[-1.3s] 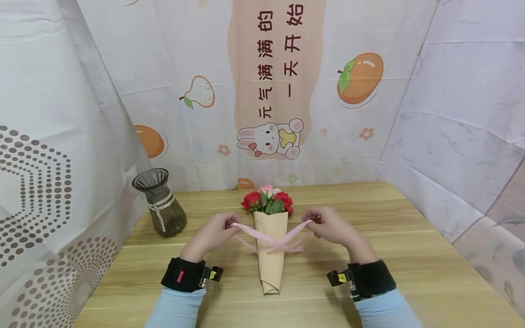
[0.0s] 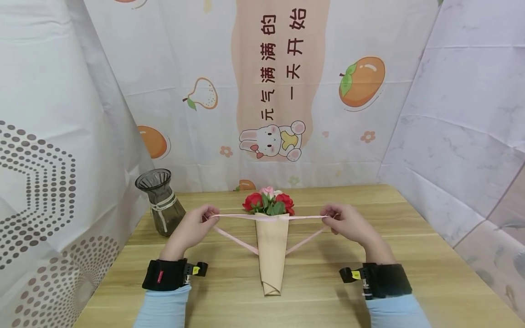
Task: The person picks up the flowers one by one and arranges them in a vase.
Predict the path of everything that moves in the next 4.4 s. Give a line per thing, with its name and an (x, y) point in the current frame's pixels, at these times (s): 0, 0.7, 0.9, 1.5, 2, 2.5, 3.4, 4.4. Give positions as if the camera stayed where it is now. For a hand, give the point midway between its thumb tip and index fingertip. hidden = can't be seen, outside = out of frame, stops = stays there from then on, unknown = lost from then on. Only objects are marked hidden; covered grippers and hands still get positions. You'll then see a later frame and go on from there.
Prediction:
pink ribbon: (286, 251) (287, 253) (287, 253) (287, 254) (289, 250) (288, 249) (255, 251) (255, 251)
left hand: (222, 218) (207, 215) (202, 214) (183, 219) (169, 228) (156, 237) (181, 208) (231, 214)
right hand: (327, 221) (344, 216) (349, 216) (364, 218) (381, 224) (390, 230) (369, 204) (320, 212)

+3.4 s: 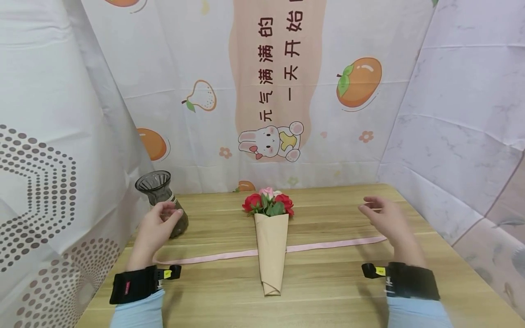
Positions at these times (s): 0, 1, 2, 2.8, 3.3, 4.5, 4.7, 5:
left hand: (180, 209) (231, 215) (254, 225) (262, 231) (263, 230) stops
right hand: (367, 203) (319, 212) (298, 231) (288, 243) (285, 248) stops

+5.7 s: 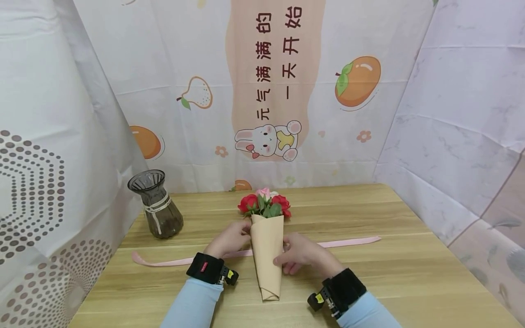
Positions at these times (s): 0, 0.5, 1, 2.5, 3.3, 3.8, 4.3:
left hand: (256, 236) (256, 229) (255, 225) (242, 230) (225, 234) (224, 231) (234, 227)
right hand: (280, 260) (278, 255) (279, 253) (279, 258) (280, 257) (287, 247) (303, 218)

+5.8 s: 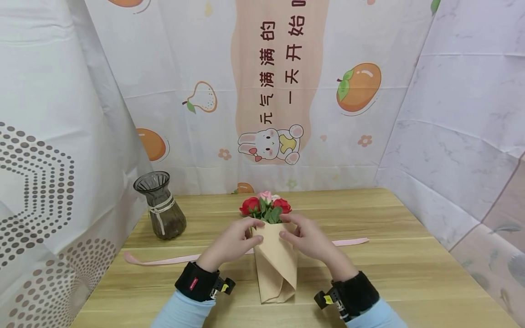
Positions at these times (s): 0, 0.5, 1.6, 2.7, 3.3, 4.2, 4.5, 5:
tan and green wrapping paper: (275, 259) (278, 260) (282, 261) (290, 264) stops
left hand: (269, 234) (274, 238) (275, 234) (274, 238) (270, 240) (272, 225) (280, 224) (288, 229)
right hand: (284, 227) (285, 231) (315, 221) (335, 255) (341, 269) (333, 226) (332, 223) (330, 233)

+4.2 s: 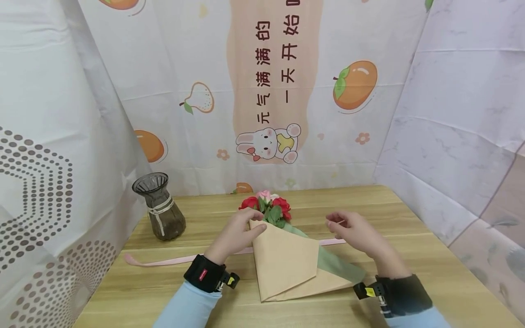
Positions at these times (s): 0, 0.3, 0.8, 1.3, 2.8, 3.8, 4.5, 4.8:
left hand: (270, 224) (278, 223) (286, 228) (287, 233) (288, 228) (294, 230) (280, 233) (269, 230)
right hand: (331, 223) (330, 221) (328, 230) (327, 247) (328, 247) (328, 238) (322, 237) (319, 237)

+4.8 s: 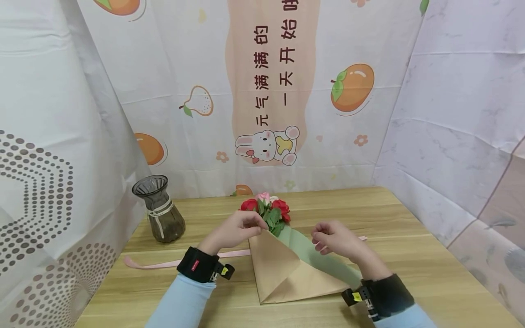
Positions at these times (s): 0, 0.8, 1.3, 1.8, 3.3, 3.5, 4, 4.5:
tan and green wrapping paper: (286, 265) (276, 265) (268, 265) (264, 266) stops
left hand: (268, 231) (235, 223) (221, 227) (210, 243) (202, 260) (201, 260) (200, 240) (207, 227)
right hand: (317, 238) (304, 240) (296, 241) (286, 244) (254, 259) (255, 259) (262, 243) (279, 229)

